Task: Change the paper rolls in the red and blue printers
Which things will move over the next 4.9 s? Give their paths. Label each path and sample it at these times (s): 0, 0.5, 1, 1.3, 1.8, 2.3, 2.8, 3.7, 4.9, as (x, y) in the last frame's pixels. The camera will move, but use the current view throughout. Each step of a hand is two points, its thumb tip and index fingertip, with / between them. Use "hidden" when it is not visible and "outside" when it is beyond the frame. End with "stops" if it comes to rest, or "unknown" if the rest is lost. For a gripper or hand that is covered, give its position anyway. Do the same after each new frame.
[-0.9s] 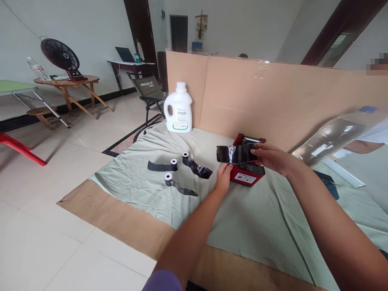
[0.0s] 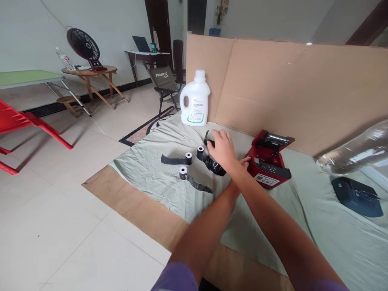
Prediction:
black paper roll with white core: (209, 140) (215, 145) (215, 145) (215, 145) (215, 145) (215, 145) (215, 145) (215, 145) (214, 142)
black paper roll with white core: (185, 174) (193, 172) (249, 145) (278, 151) (278, 147) (272, 151) (264, 159) (281, 167) hidden
left hand: (248, 160)/(252, 157) (246, 162)/(251, 157) (250, 164)/(250, 160) (252, 156)/(252, 151) (281, 153)/(279, 132) (272, 155)/(269, 139) (261, 159)/(264, 150) (274, 171)/(281, 175) (218, 149)/(223, 143)
right hand: (207, 144)/(207, 136) (195, 173)/(191, 171) (255, 149)/(257, 143) (289, 149)/(291, 144) (285, 147)/(286, 144) (274, 153)/(280, 157) (274, 160)/(267, 154) (291, 142)/(290, 140) (285, 162)/(286, 156)

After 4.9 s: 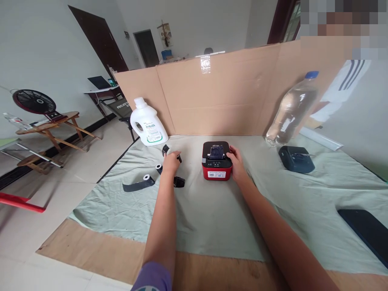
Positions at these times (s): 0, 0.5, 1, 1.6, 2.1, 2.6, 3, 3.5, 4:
black paper roll with white core: (172, 155) (155, 183) (151, 195) stops
left hand: (177, 161)/(182, 153) (155, 180)/(162, 170) (182, 175)/(184, 162) (205, 158)/(205, 148) stops

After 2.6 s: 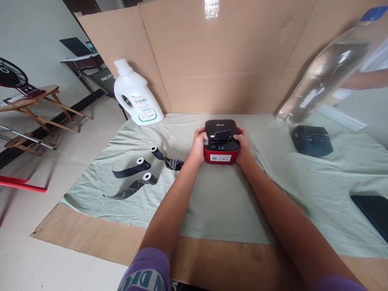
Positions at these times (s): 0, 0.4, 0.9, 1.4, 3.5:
red printer with black lid: (221, 142) (221, 143) (221, 142) (221, 142) (149, 129)
right hand: (234, 135)/(235, 128) (235, 135)/(235, 129) (236, 136)/(237, 129) (237, 137)/(235, 131) (231, 146)/(228, 147)

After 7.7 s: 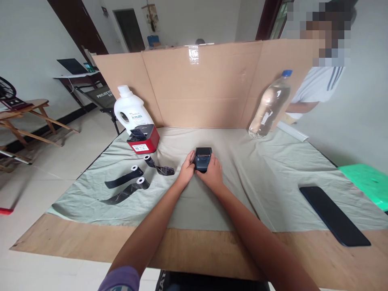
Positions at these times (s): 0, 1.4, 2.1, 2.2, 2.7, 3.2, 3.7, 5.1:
left hand: (194, 166)/(194, 150) (194, 165)/(195, 150) (192, 170)/(196, 153) (192, 170)/(196, 152) (192, 166)/(190, 151) (193, 162)/(194, 147) (198, 151)/(199, 144) (151, 189)/(143, 182)

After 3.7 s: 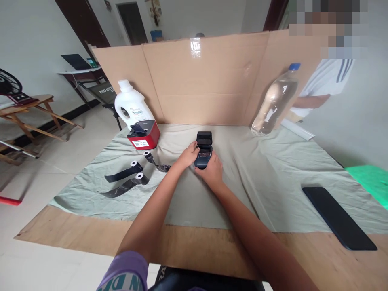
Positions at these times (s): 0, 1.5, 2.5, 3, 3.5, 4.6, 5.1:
black paper roll with white core: (139, 179) (139, 179) (136, 178) (180, 155) (209, 158) (203, 155) (204, 155)
nearly empty black paper roll: hidden (143, 182) (154, 184) stops
left hand: (199, 148)/(199, 141) (149, 185)/(142, 178) (142, 179)/(139, 172) (177, 148)/(170, 146) (212, 164)/(202, 155) (203, 162)/(199, 157) (205, 163)/(205, 162)
right hand: (196, 167)/(211, 151) (196, 166)/(211, 150) (196, 166)/(211, 150) (198, 154)/(197, 144) (212, 150)/(211, 149) (204, 151)/(203, 149) (206, 149)/(209, 143)

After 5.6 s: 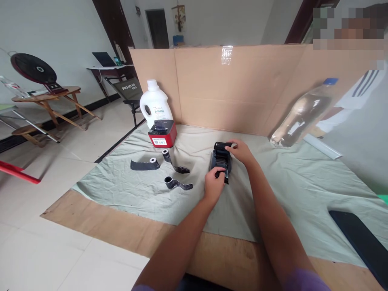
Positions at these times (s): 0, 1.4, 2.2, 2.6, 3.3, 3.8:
left hand: (223, 174)/(226, 170) (225, 175)/(229, 174) (225, 175)/(230, 174) (221, 171)/(222, 164) (216, 164)/(215, 153) (214, 167)/(210, 153)
right hand: (226, 148)/(226, 143) (219, 155)/(223, 149) (221, 155)/(224, 148) (223, 156)/(225, 149) (227, 157)/(225, 150) unknown

